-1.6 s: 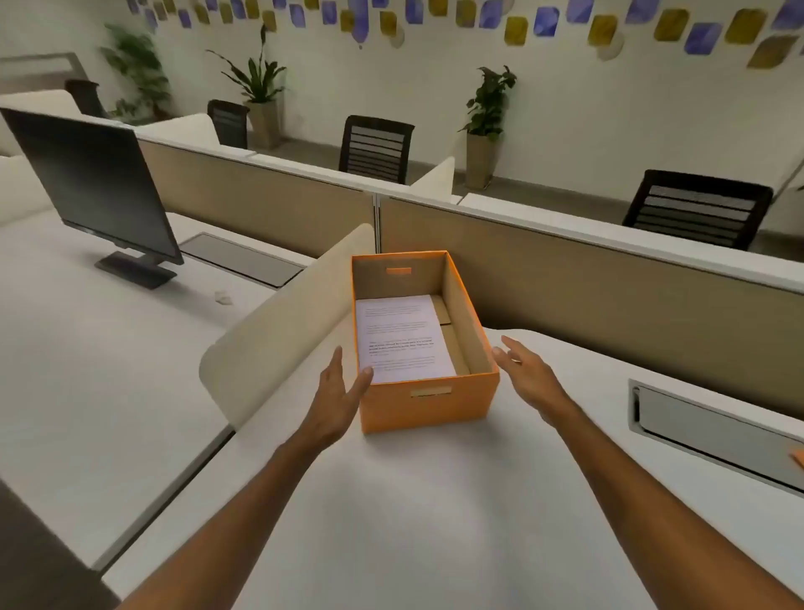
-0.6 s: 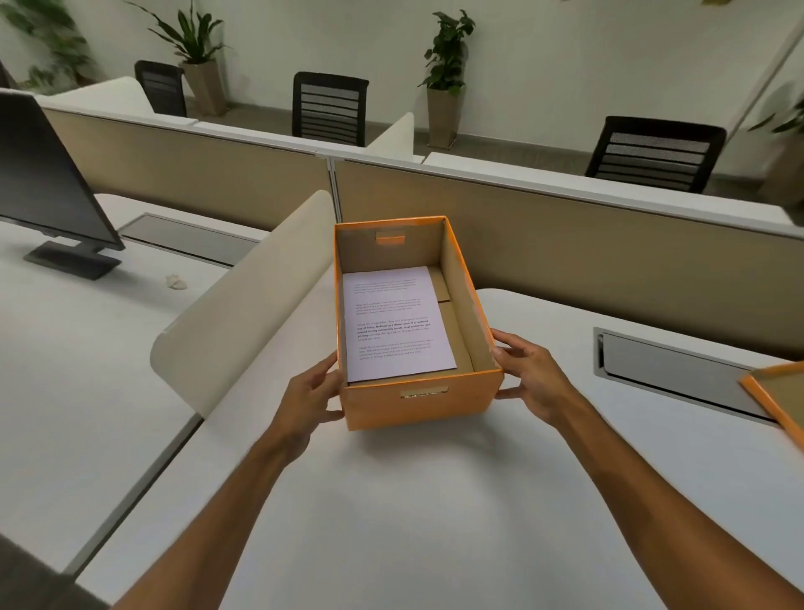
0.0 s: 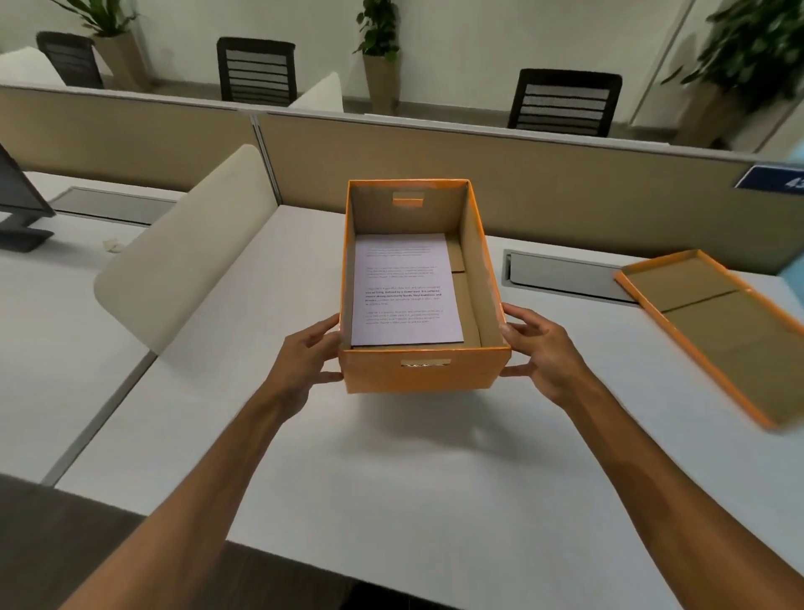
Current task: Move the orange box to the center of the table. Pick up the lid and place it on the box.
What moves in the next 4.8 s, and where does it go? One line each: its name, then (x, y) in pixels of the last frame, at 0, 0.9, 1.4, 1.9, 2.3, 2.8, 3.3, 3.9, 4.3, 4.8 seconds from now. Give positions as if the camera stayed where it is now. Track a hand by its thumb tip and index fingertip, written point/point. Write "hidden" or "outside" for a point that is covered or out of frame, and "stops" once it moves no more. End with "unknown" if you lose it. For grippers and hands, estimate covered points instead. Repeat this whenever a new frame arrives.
orange cardboard box: (418, 289) (501, 411) (507, 420) (472, 391) stops
orange box lid: (719, 333) (719, 333) (719, 333) (719, 333) (719, 333) (719, 333) (719, 333) (729, 336) (738, 330) (768, 324)
left hand: (348, 328)/(349, 315) (410, 480)/(408, 447) (430, 504)/(428, 471) (494, 503)/(469, 458) (689, 496)/(672, 449) (780, 395)/(767, 365) (782, 397)/(743, 380) (760, 390)/(732, 388) (771, 380)/(766, 379) outside/(794, 358)
right hand: (502, 322)/(499, 303) (617, 528)/(612, 490) (639, 556)/(639, 521) (700, 565)/(691, 534) outside outside outside outside outside outside

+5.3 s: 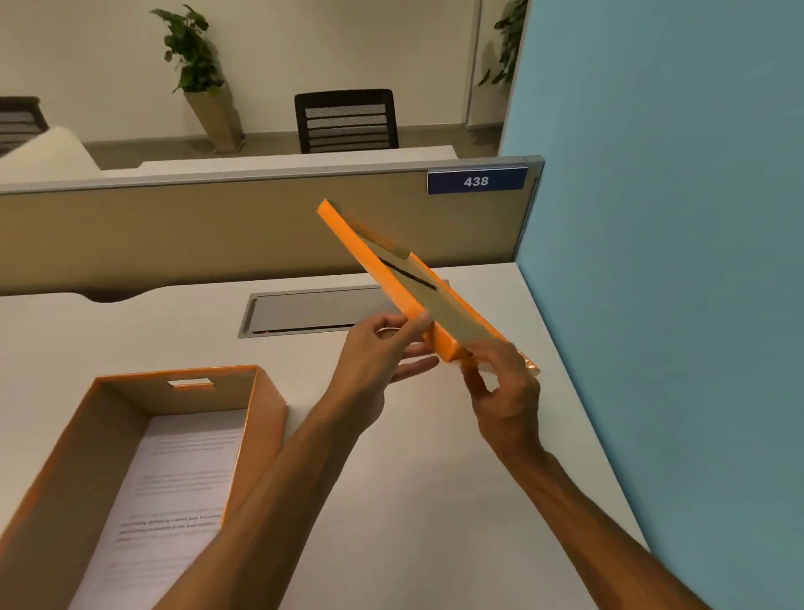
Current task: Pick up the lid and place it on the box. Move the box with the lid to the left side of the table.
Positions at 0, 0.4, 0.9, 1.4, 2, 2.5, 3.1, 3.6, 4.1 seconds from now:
orange box lid: (421, 289) (383, 287) (265, 314) (152, 412) (110, 529) (125, 536) (135, 538) (176, 523) (184, 535)
left hand: (428, 313)/(422, 320) (338, 367)/(322, 362) (167, 432)/(177, 411) outside outside outside outside (25, 441)/(48, 444) (54, 402)/(71, 422)
right hand: (456, 366)/(469, 344) (421, 345)/(440, 328) (290, 434)/(355, 383) (205, 540)/(242, 509) outside outside outside/(222, 570) (222, 422)/(255, 405) (240, 375)/(259, 370)

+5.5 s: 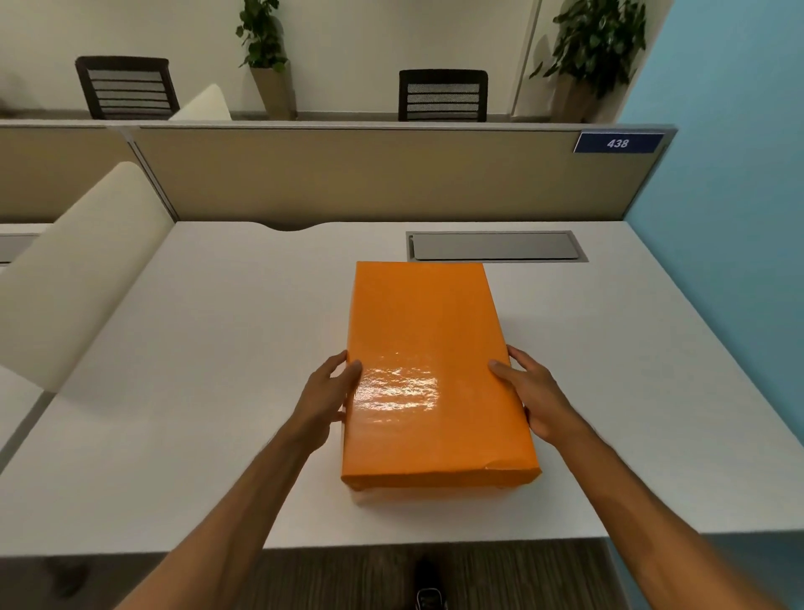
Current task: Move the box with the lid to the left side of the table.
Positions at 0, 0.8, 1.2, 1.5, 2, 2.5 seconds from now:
orange cardboard box: (437, 491) (356, 430) (260, 392) (199, 350) (165, 319) (159, 310)
orange box lid: (431, 369) (337, 319) (248, 288) (201, 259) (172, 238) (169, 233)
left hand: (361, 358)/(350, 350) (260, 319)/(257, 310) (169, 284)/(168, 282) (126, 253)/(131, 252) (106, 232)/(117, 233) (105, 222)/(112, 225)
right hand: (491, 359)/(499, 346) (399, 310)/(409, 291) (307, 280)/(324, 266) (252, 254)/(277, 244) (215, 236)/(243, 231) (208, 228)/(238, 224)

